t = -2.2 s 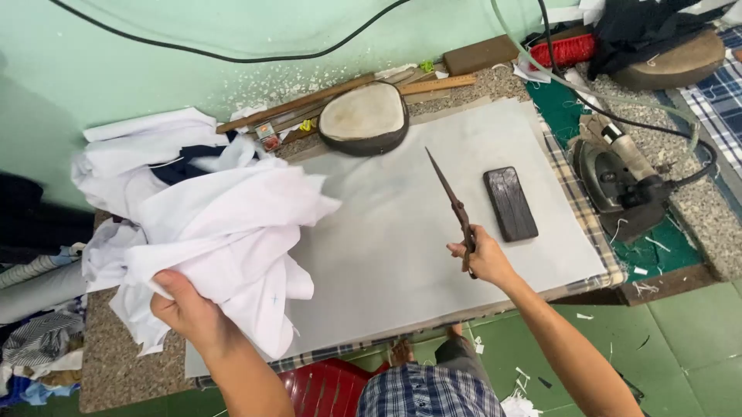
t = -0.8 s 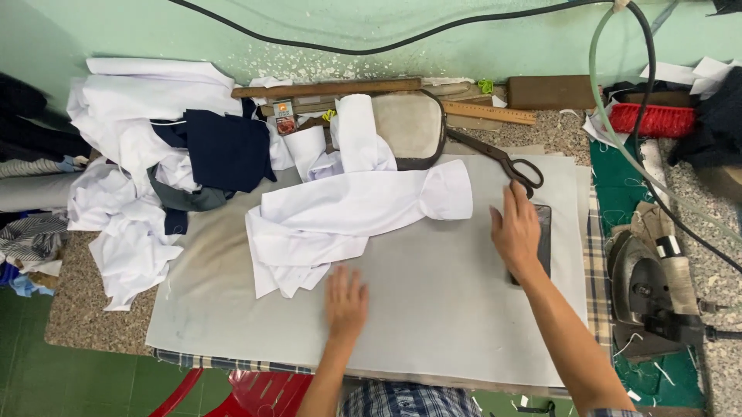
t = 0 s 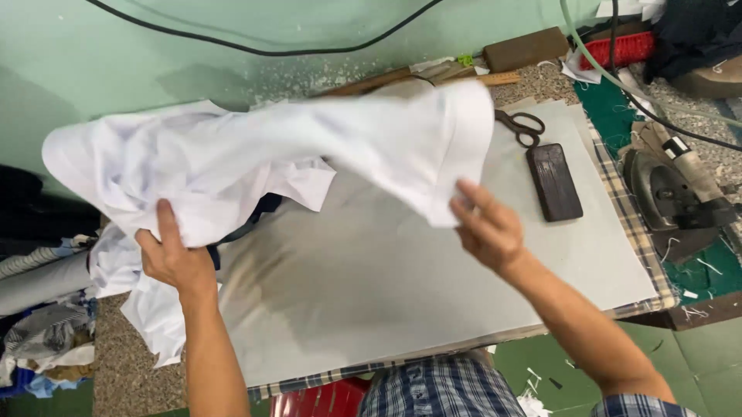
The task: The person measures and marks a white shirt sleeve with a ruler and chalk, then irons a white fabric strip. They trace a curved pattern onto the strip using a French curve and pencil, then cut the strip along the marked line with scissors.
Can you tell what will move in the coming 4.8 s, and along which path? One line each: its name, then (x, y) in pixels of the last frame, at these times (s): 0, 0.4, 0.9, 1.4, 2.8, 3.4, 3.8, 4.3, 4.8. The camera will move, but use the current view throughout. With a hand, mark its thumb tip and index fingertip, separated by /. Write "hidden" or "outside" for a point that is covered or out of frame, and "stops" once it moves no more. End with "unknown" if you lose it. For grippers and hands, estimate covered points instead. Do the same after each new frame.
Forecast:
white shirt: (249, 156) (276, 216) stops
long brown wooden ruler: (354, 85) (354, 85) (354, 85) (354, 85) (336, 85) (357, 279) (361, 364) (437, 373) (448, 371)
blue tailor's chalk: hidden hidden hidden hidden hidden (493, 219) (491, 275) (468, 258) (449, 267)
left hand: (167, 221)/(164, 201) (308, 295)/(299, 283) (459, 296)/(445, 265) (454, 296)/(448, 264) (341, 102)/(340, 102) (365, 315)/(333, 298) (373, 363)/(368, 363) (445, 341)/(429, 326) (452, 339)/(437, 327)
right hand: (455, 222)/(450, 208) (479, 278)/(476, 267) (433, 246)/(441, 237) (555, 266)/(558, 246) (519, 89)/(522, 88) (494, 222)/(490, 215) (488, 280)/(486, 275) (474, 260)/(469, 256) (456, 269)/(447, 259)

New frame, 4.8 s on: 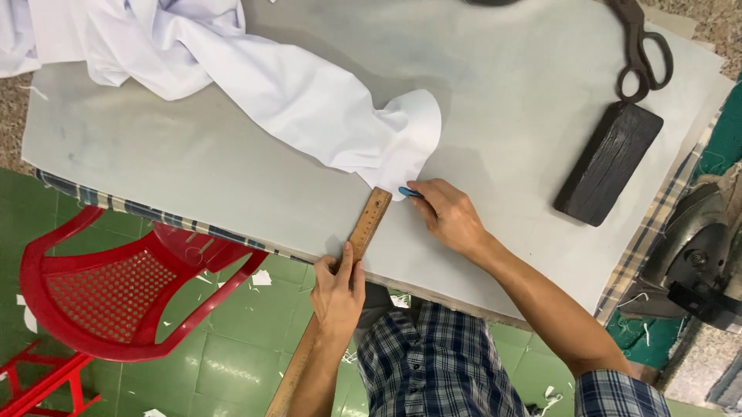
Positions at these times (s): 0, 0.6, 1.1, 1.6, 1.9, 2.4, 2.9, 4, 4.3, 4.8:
long brown wooden ruler: (328, 301) (328, 308) (322, 308) (331, 276) (338, 284) (341, 284) (339, 284) (167, 299) (263, 191) (297, 119)
blue tailor's chalk: (407, 192) (393, 193) (424, 183) (455, 232) (425, 217) (404, 190) (401, 184) (478, 196) stops
left hand: (359, 264)/(349, 245) (359, 266)/(352, 247) (353, 267)/(345, 247) (355, 245)/(353, 223) (362, 250)/(355, 229) (364, 251)/(356, 229) (364, 250)/(356, 230) (92, 257)/(79, 235) (273, 160)/(229, 123) (193, 75)/(173, 40)
right hand: (414, 199)/(410, 183) (404, 197)/(399, 195) (436, 194)/(430, 188) (454, 239)/(458, 231) (426, 225)/(429, 215) (405, 199)/(406, 188) (402, 194)/(403, 182) (502, 146)/(510, 133) outside outside

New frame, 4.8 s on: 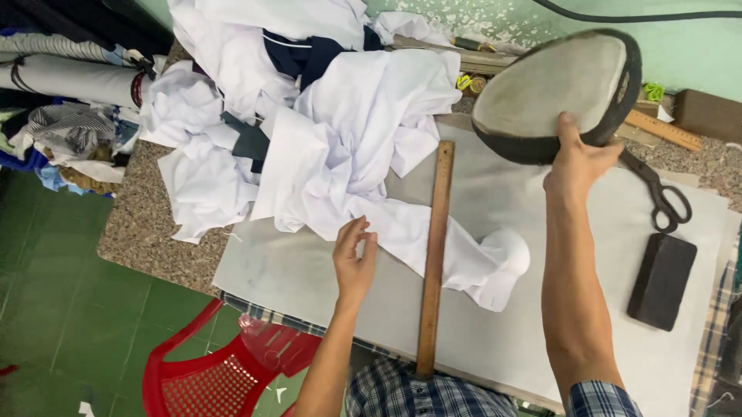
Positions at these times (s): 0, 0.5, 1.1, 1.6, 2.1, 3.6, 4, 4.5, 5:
white shirt: (359, 156) (359, 156) (359, 156) (359, 156) (359, 154) (325, 254) (499, 209) (368, 179) (309, 205)
long brown wooden ruler: (435, 259) (435, 259) (438, 234) (564, 177) (575, 182) stops
round padded pressing cushion: (556, 95) (190, 204) (192, 209) stops
left hand: (372, 234)/(363, 215) (149, 246)/(164, 233) (384, 264)/(380, 245) (410, 289)/(404, 273) (298, 180)/(251, 158) (146, 304)/(123, 303) (421, 137)/(415, 128) (50, 150)/(145, 87) (107, 209)/(102, 205)
right hand: (562, 107)/(592, 126) (345, 254)/(355, 231) (427, 311)/(437, 309) (570, 230)/(570, 229) (462, 260)/(470, 242) (488, 191)/(505, 170) (567, 201)/(601, 185) (623, 237)/(634, 204) (461, 234)/(463, 188)

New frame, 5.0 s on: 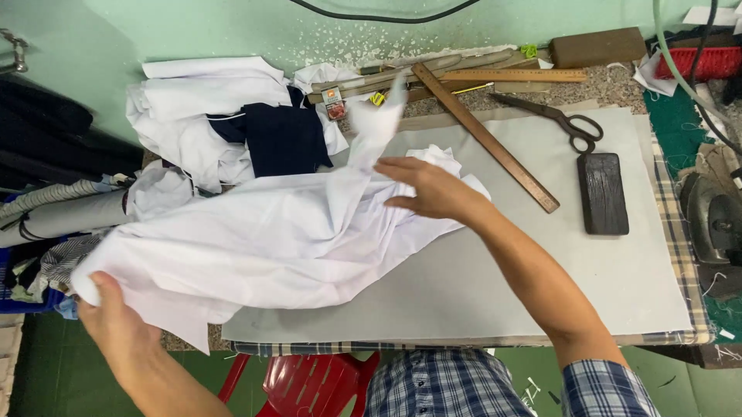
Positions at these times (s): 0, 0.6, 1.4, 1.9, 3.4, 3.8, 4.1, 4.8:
white shirt: (278, 237) (360, 213) (441, 146) (438, 144) (446, 162) stops
long brown wooden ruler: (485, 138) (485, 138) (485, 138) (485, 138) (528, 198) (584, 273) (462, 307) (400, 368)
left hand: (94, 269)/(94, 274) (340, 252)/(341, 249) (326, 244)/(323, 236) (380, 253)/(426, 252) (426, 303)/(423, 277) (411, 318)/(392, 298) (465, 368)/(440, 312) (412, 361)/(387, 349)
right hand: (387, 204)/(375, 168) (471, 201)/(475, 197) (445, 293)/(440, 289) (415, 210)/(404, 204) (568, 283)/(585, 263) (603, 374)/(627, 359) (557, 407)/(569, 379) (522, 254)/(529, 253)

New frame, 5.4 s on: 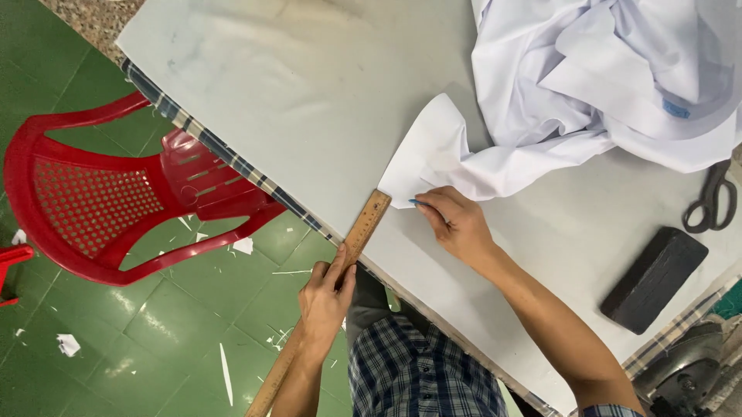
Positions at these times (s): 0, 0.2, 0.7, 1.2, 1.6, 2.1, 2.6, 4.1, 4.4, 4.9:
long brown wooden ruler: (321, 301) (320, 302) (316, 302) (317, 303) (330, 269) (334, 282) (333, 279) (296, 295) (326, 296) (331, 292)
blue tailor's chalk: (414, 202) (395, 199) (388, 196) (400, 194) (447, 218) (410, 202) (399, 193) (443, 209) (406, 196) (392, 191)
left hand: (352, 268)/(345, 247) (352, 270)/(346, 248) (352, 270)/(345, 248) (351, 270)/(344, 248) (352, 245)/(349, 220) (358, 257)/(352, 235) (358, 256)/(354, 232) (323, 281)/(315, 253) (352, 275)/(344, 251) (355, 274)/(346, 249)
right hand: (420, 206)/(415, 199) (405, 203)/(400, 197) (398, 200)/(393, 197) (411, 201)/(404, 200) (452, 226)/(453, 216) (409, 213)/(411, 201) (401, 205)/(401, 195) (449, 222)/(449, 210) (414, 204)/(412, 192) (402, 199)/(397, 193)

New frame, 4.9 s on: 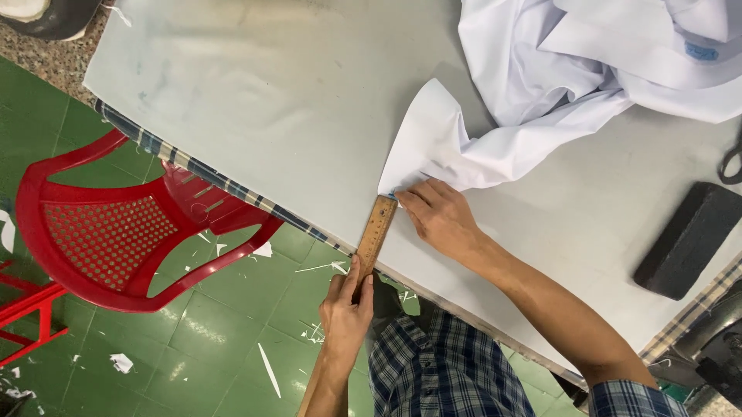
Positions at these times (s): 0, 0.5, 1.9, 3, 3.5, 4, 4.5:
white shirt: (580, 70) (580, 70) (580, 70) (580, 70) outside (525, 91) outside
long brown wooden ruler: (348, 303) (338, 308) outside outside stops
blue tailor's chalk: (392, 196) (412, 198) outside outside outside hidden hidden
left hand: (369, 280)/(356, 257) (362, 282)/(347, 258) outside (419, 80)/(419, 73) (548, 131)/(547, 95) (294, 93)/(277, 92) outside
right hand: (405, 199)/(399, 195) (423, 202)/(416, 197) (717, 298)/(729, 291) outside (718, 42)/(735, 30) (300, 255)/(287, 110) (179, 305)/(161, 296)

